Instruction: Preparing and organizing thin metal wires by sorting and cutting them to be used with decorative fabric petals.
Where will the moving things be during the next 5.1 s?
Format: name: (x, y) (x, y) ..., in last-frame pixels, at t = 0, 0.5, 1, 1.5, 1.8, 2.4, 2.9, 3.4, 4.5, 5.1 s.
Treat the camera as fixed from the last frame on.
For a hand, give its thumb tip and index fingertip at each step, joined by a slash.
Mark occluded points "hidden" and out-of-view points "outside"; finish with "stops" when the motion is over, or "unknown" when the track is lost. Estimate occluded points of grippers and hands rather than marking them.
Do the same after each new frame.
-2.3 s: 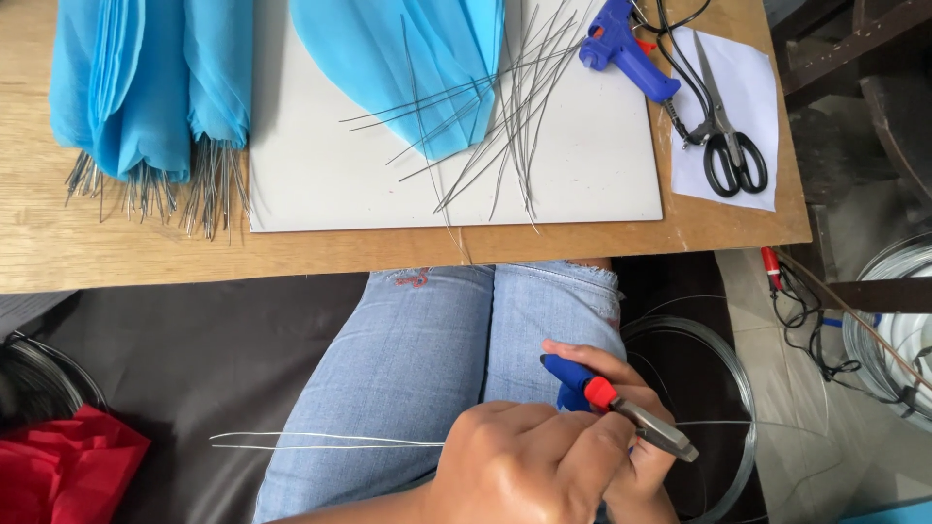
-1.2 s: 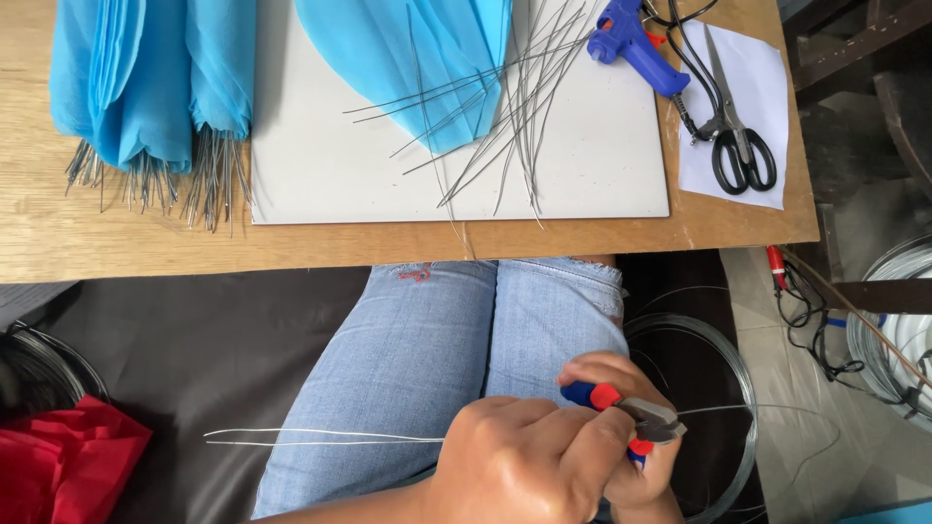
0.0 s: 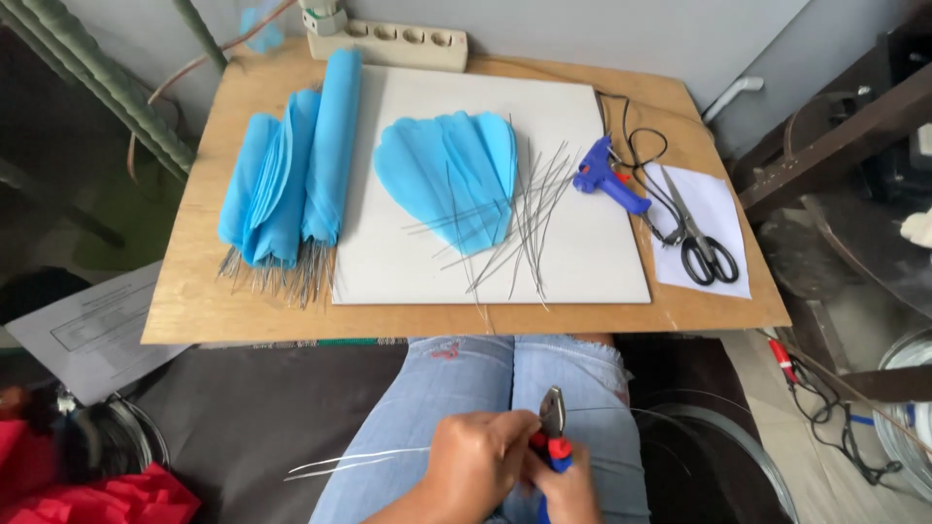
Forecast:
red and blue pliers: (555, 444) (606, 427) hidden hidden hidden hidden (487, 418) stops
bundle of thin metal wires: (521, 226) (521, 226) (521, 226) (521, 226) (535, 221) (526, 218) (541, 228) (574, 250) (491, 155) (511, 192)
pair of thin wire strands: (393, 453) (321, 475) (481, 313) (613, 178) hidden hidden hidden hidden hidden hidden
flat stack of blue fabric petals: (451, 175) (451, 175) (451, 175) (451, 175) (451, 175) (457, 155) (454, 138) (468, 139) stops
left hand: (522, 435)/(531, 433) (511, 453)/(521, 455) (525, 404)/(491, 408) (528, 325)/(557, 317) (462, 214)/(436, 202) (453, 198)/(444, 205) (447, 177)/(439, 182) (391, 170)/(389, 172) (426, 50)/(447, 50) (429, 48)/(449, 62)
right hand: (523, 446)/(531, 445) (563, 436)/(576, 444) (609, 396)/(612, 408) (594, 219)/(585, 251) (547, 195)/(555, 216) (521, 187)/(543, 180) (525, 198)/(546, 193) (574, 232)/(575, 235) (465, 169)/(473, 175) (474, 214)/(476, 227)

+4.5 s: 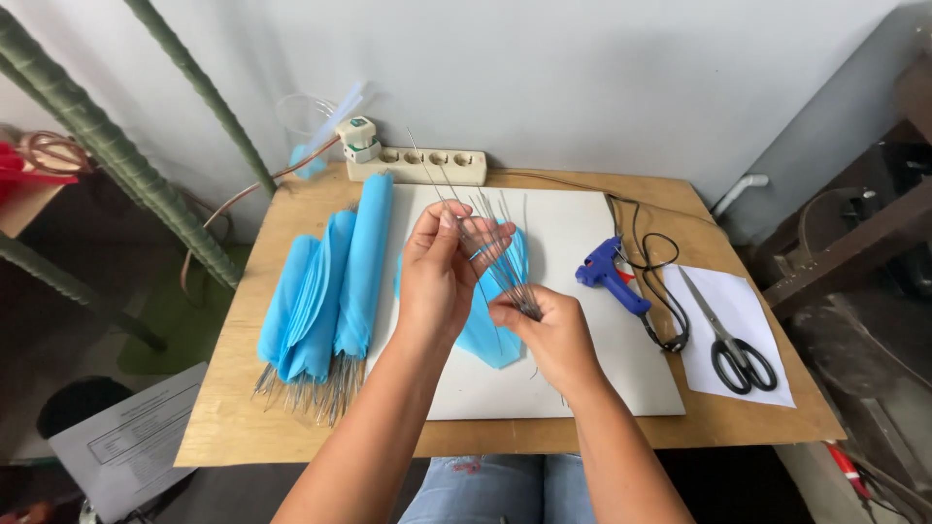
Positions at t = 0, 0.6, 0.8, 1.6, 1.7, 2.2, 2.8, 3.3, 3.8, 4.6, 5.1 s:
bundle of thin metal wires: (510, 284) (531, 319) (531, 326) (511, 342) (512, 334) (595, 294) (608, 282) (613, 301) (636, 331) (615, 334) (625, 330)
left hand: (449, 214)/(467, 212) (451, 214)/(469, 225) (454, 224)/(472, 234) (465, 258)/(481, 268) (497, 268)/(517, 279) (589, 439)/(593, 350) (581, 378)/(577, 375) (576, 378)/(584, 398) (589, 477)/(602, 487) (595, 515)/outside (582, 507)/(594, 521)
right hand: (486, 306)/(493, 310) (495, 349)/(498, 360) (495, 357)/(499, 378) (492, 388)/(496, 400) (496, 374)/(500, 390) (586, 276)/(577, 345) (558, 278)/(576, 331) (571, 296)/(586, 346) (629, 336)/(633, 389) (618, 333)/(621, 395) (635, 343)/(632, 403)

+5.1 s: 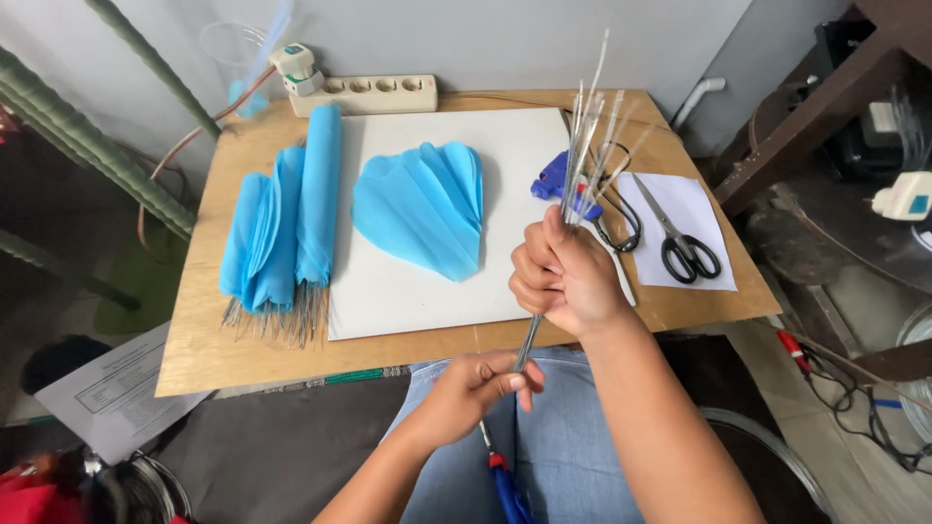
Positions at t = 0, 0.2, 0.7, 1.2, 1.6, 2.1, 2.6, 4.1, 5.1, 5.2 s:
bundle of thin metal wires: (565, 218) (556, 218) (515, 207) (495, 214) (413, 255) (455, 311) (430, 315) (432, 295) stops
left hand: (526, 373)/(538, 384) (521, 343)/(533, 347) (477, 328)/(472, 274) (435, 309)/(441, 283) (430, 242)/(413, 221) (418, 251)/(439, 253) (399, 240)/(424, 259) (390, 195)/(416, 217) (419, 194)/(431, 218) (411, 189)/(419, 214)
right hand: (553, 208)/(557, 268) (519, 220)/(539, 275) (476, 211)/(500, 263) (457, 234)/(486, 269) (436, 294)/(459, 318) (481, 346)/(471, 370) (456, 354)/(463, 385) (447, 313)/(441, 344) (456, 324)/(443, 347) (452, 324)/(440, 349)

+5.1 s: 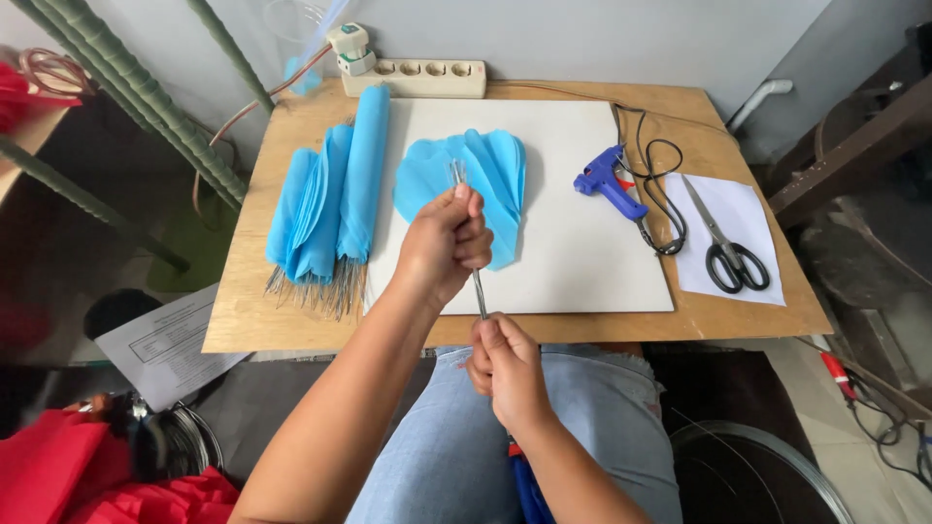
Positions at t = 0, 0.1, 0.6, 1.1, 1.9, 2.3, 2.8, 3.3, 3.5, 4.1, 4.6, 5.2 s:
bundle of thin metal wires: (478, 288) (474, 290) (475, 298) (487, 296) (472, 297) (486, 251) (442, 297) (441, 196) (456, 179) (494, 224) (486, 237) (443, 253)
flat stack of blue fabric petals: (472, 185) (472, 185) (472, 185) (472, 185) (472, 185) (472, 185) (472, 185) (462, 187) (480, 186) (490, 194) stops
left hand: (466, 188)/(476, 213) (459, 182)/(464, 208) (464, 194)/(464, 216) (467, 211)/(492, 231) (473, 186)/(481, 221) (505, 285)/(510, 277) (450, 311)/(463, 315) (449, 207)/(463, 212) (463, 182)/(474, 191) (492, 253)/(497, 252) (489, 261)/(497, 268) (452, 271)/(459, 272)
right hand: (490, 320)/(475, 342) (487, 319)/(472, 343) (485, 328)/(469, 350) (496, 336)/(483, 353) (483, 341)/(471, 356) (506, 315)/(488, 332) (540, 270)/(529, 265) (487, 195)/(490, 168) (508, 196)/(517, 169) (491, 241)/(493, 242) (495, 246)/(497, 254) (533, 217)/(532, 222)

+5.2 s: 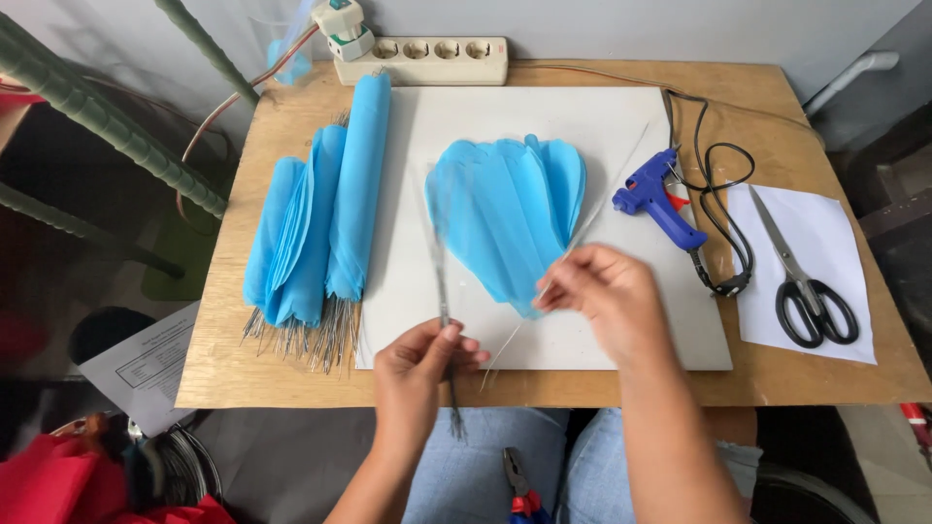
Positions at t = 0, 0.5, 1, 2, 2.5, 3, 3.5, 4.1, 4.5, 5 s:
bundle of thin metal wires: (443, 306) (442, 312) (457, 320) (461, 335) (474, 307) (405, 322) (349, 332) (342, 346) (408, 332) (463, 354)
left hand: (454, 331)/(462, 330) (450, 344)/(461, 342) (455, 364)/(475, 356) (458, 380)/(470, 400) (471, 352)/(484, 354) (414, 356)/(426, 353) (361, 385)/(375, 371) (348, 397)/(366, 384) (406, 375)/(425, 366) (453, 396)/(474, 401)
right hand: (559, 268)/(557, 274) (492, 282)/(495, 276) (456, 341)/(463, 346) (472, 368)/(475, 373) (476, 341)/(475, 353) (626, 309)/(624, 311) (596, 298)/(599, 301) (524, 234)/(506, 250) (488, 298)/(480, 298) (461, 379)/(466, 388)

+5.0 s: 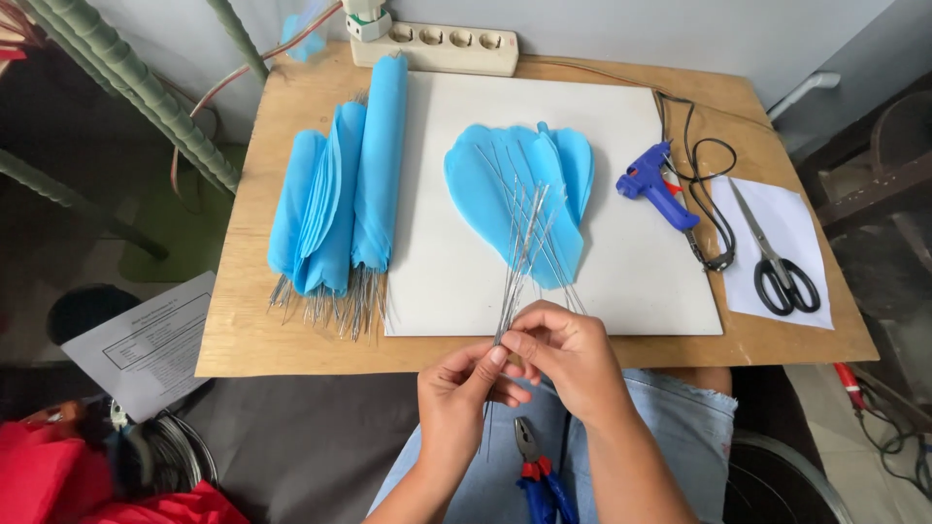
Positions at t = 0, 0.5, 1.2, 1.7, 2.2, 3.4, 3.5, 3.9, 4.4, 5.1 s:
bundle of thin metal wires: (507, 313) (471, 295) (484, 284) (478, 285) (451, 283) (441, 283) (440, 282) (471, 285) (438, 281) (469, 286)
left hand: (500, 350)/(517, 356) (471, 329)/(483, 333) (478, 323)/(496, 327) (474, 324)/(490, 324) (453, 318)/(466, 319) (446, 316)/(458, 316) (445, 318)/(456, 316) (468, 324)/(479, 322) (443, 319)/(453, 315) (466, 327)/(479, 322)
right hand: (506, 336)/(510, 344) (541, 296)/(544, 304) (477, 307)/(484, 319) (480, 304)/(482, 318) (543, 227)/(547, 227) (528, 252)/(528, 252) (537, 233)/(536, 236) (473, 294)/(477, 298) (543, 232)/(544, 232) (469, 294)/(472, 301)

